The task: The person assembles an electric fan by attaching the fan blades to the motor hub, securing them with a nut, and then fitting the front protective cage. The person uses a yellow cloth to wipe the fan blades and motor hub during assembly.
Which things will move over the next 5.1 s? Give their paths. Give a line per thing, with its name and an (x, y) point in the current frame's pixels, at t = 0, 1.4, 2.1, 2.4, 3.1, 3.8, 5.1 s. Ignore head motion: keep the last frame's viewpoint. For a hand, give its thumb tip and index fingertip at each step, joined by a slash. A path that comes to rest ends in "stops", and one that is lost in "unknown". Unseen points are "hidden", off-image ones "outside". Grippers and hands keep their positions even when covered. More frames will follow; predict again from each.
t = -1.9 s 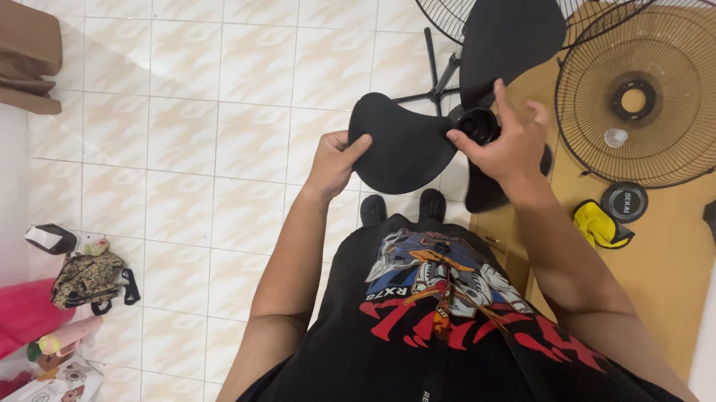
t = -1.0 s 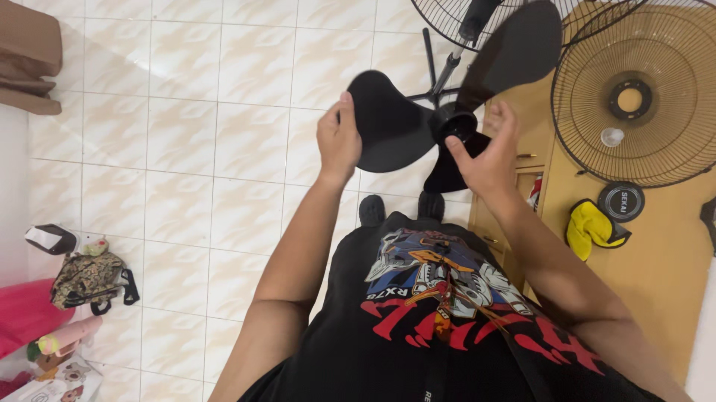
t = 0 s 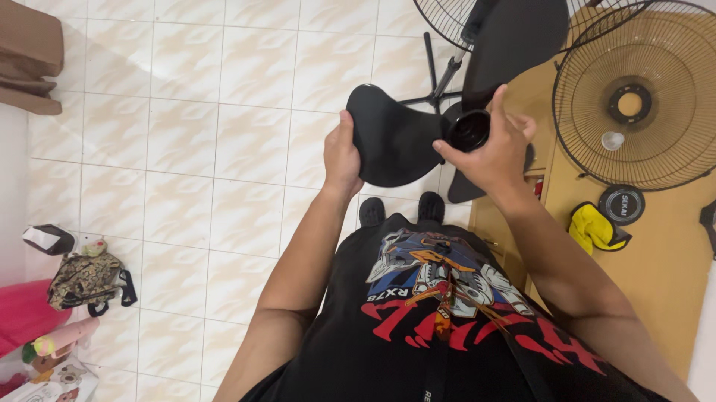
black three-blade fan propeller: (467, 127) (445, 165) (440, 170) (435, 133) (430, 125) (453, 142) (439, 149)
left hand: (341, 114)/(369, 120) (369, 100)/(369, 128) (360, 93)/(374, 120) (325, 91)/(340, 117) (446, 146)/(415, 102) (437, 162)/(464, 128) (413, 167)/(425, 148)
right hand: (438, 148)/(504, 86) (449, 194)/(417, 155) (448, 192)/(419, 155) (445, 155)/(464, 112) (457, 149)/(457, 148) (477, 151)/(489, 115) (453, 173)/(461, 144)

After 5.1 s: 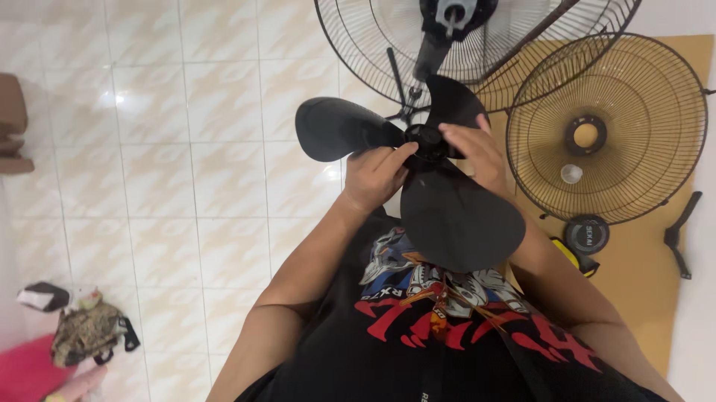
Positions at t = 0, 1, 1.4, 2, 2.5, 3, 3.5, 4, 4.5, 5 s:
black three-blade fan propeller: (425, 145) (428, 147) (434, 132) (437, 121) (437, 120) (437, 120) (441, 117) (438, 118) (445, 141) (455, 170)
black stand fan with rear grille: (456, 13) (456, 13) (456, 13) (456, 13) (456, 13) (456, 13) (456, 13) (456, 13) (456, 13) (436, 88)
left hand: (403, 166)/(412, 145) (410, 154)/(416, 136) (420, 142)/(422, 119) (421, 137)/(425, 107) (418, 134)/(422, 107) (417, 129)/(416, 104) (413, 126)/(422, 101) (415, 119)/(422, 98) (352, 9)/outside (356, 135)/(434, 60)
right hand: (442, 167)/(445, 138) (439, 158)/(434, 126) (433, 149)/(438, 110) (439, 146)/(445, 106) (436, 143)/(444, 99) (440, 143)/(444, 103) (442, 141)/(443, 97) (436, 148)/(443, 106) (439, 156)/(450, 127) (441, 175)/(468, 158)

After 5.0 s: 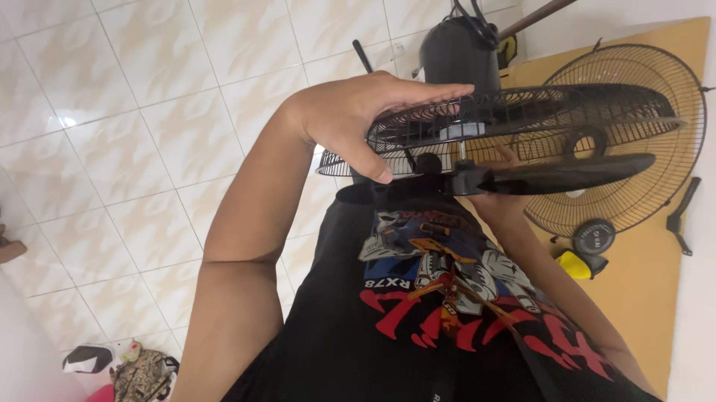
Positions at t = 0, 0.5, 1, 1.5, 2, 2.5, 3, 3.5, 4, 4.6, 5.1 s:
black three-blade fan propeller: (468, 179) (476, 179) (469, 179) (468, 175) (453, 146) (444, 128) (430, 140) (412, 135) (546, 71) stops
yellow and grey cloth: (580, 266) (580, 266) (580, 266) (580, 266) (580, 266) (580, 266) (580, 266) (580, 266) (580, 266) (523, 222) (489, 174)
black stand fan with rear grille: (464, 116) (471, 130) (466, 139) (463, 140) (447, 108) (626, 53) stops
left hand: (381, 183)/(464, 87) (397, 197)/(477, 106) (408, 213)/(476, 118) (414, 214)/(488, 120) (374, 116)/(402, 41) (387, 122)/(366, 112) (411, 137)/(404, 115) (408, 151)/(395, 110) (419, 152)/(414, 118) (422, 172)/(420, 152) (436, 159)/(431, 142)
right hand: (454, 185)/(480, 164) (454, 167)/(482, 140) (453, 177)/(468, 140) (454, 175)/(462, 144) (446, 158)/(470, 136) (428, 138)/(424, 133) (426, 155)/(423, 141) (425, 161)/(449, 102) (499, 182)/(509, 167) (529, 195)/(537, 195) (477, 116)/(472, 130)

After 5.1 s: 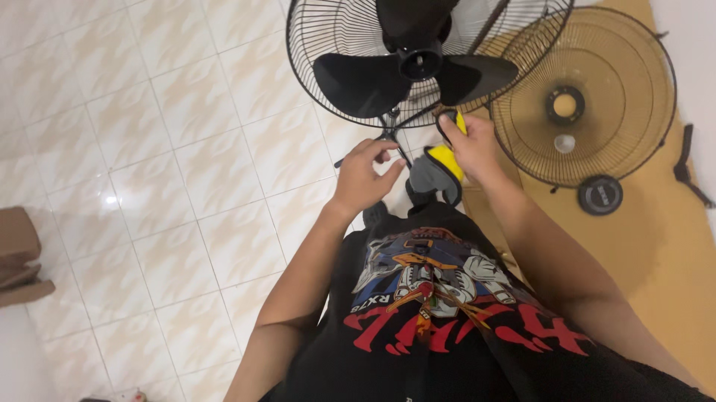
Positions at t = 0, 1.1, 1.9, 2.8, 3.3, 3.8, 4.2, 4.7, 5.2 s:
black three-blade fan propeller: (420, 64) (390, 69) (406, 71) (405, 74) (396, 72) stops
yellow and grey cloth: (441, 165) (405, 95) (403, 129) (405, 151) (408, 158) (382, 138) (380, 128) (364, 116) (351, 113)
left hand: (401, 162)/(395, 148) (392, 84)/(379, 91) (397, 92)/(381, 98) (382, 120)/(384, 94) (401, 129)/(397, 119) (384, 96)/(382, 86) (382, 79)/(383, 60) (394, 67)/(391, 65) (391, 68)/(391, 67)
right hand: (442, 119)/(441, 133) (407, 70)/(424, 73) (413, 82)/(419, 85) (399, 85)/(388, 99) (403, 114)/(397, 121) (397, 114)/(393, 125) (406, 88)/(408, 88) (395, 82)/(401, 84) (394, 85)/(401, 94)

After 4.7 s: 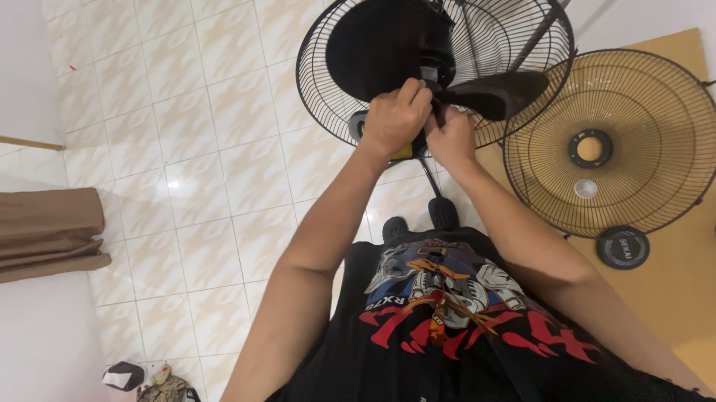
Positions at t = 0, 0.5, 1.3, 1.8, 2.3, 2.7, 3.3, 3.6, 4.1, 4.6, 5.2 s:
yellow and grey cloth: (392, 143) (383, 139) (396, 147) (412, 158) (423, 164) (433, 154) (452, 131) (447, 143) (446, 161) (431, 144) (438, 148)
left hand: (426, 99)/(423, 97) (423, 99)/(423, 98) (407, 106)/(395, 104) (426, 114)/(397, 107) (429, 109)/(399, 104) (432, 99)/(411, 77) (438, 107)/(418, 86) (436, 111)/(419, 76) (397, 110)/(400, 101) (417, 94)/(412, 98) (415, 103)/(409, 108)
right hand: (426, 112)/(431, 114) (425, 115)/(431, 124) (424, 114)/(424, 118) (434, 121)/(438, 134) (429, 135)/(433, 138) (442, 125)/(444, 119) (454, 99)/(456, 92) (465, 101)/(466, 97) (452, 113)/(452, 110) (444, 87)/(450, 97) (450, 92)/(455, 102)

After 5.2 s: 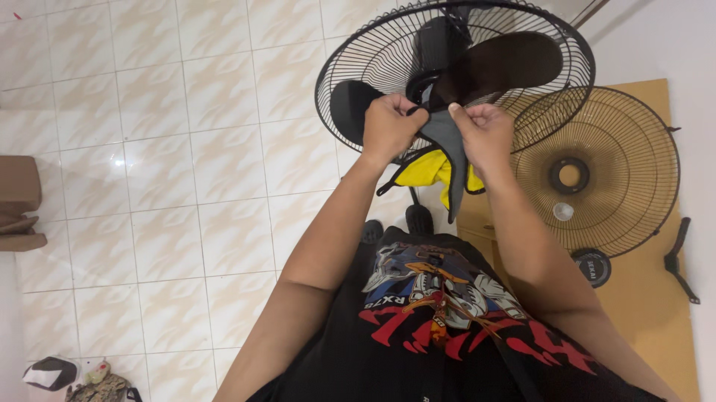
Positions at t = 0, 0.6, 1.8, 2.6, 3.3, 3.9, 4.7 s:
black three-blade fan propeller: (434, 107) (436, 112) (423, 120) (422, 121) (421, 124) (428, 124) (443, 134)
yellow and grey cloth: (439, 159) (448, 165) (471, 88) (462, 86) (486, 107) (486, 131) (445, 207)
left hand: (422, 113)/(415, 117) (427, 140)/(418, 139) (451, 42)/(450, 27) (455, 17)/(434, 49) (446, 28)/(426, 54) (429, 30)/(425, 43) (434, 196)/(441, 195)
right hand: (456, 106)/(459, 116) (460, 116)/(461, 117) (501, 29)/(511, 16) (475, 50)/(470, 37) (506, 48)/(518, 26) (502, 102)/(507, 103) (469, 179)/(468, 174)

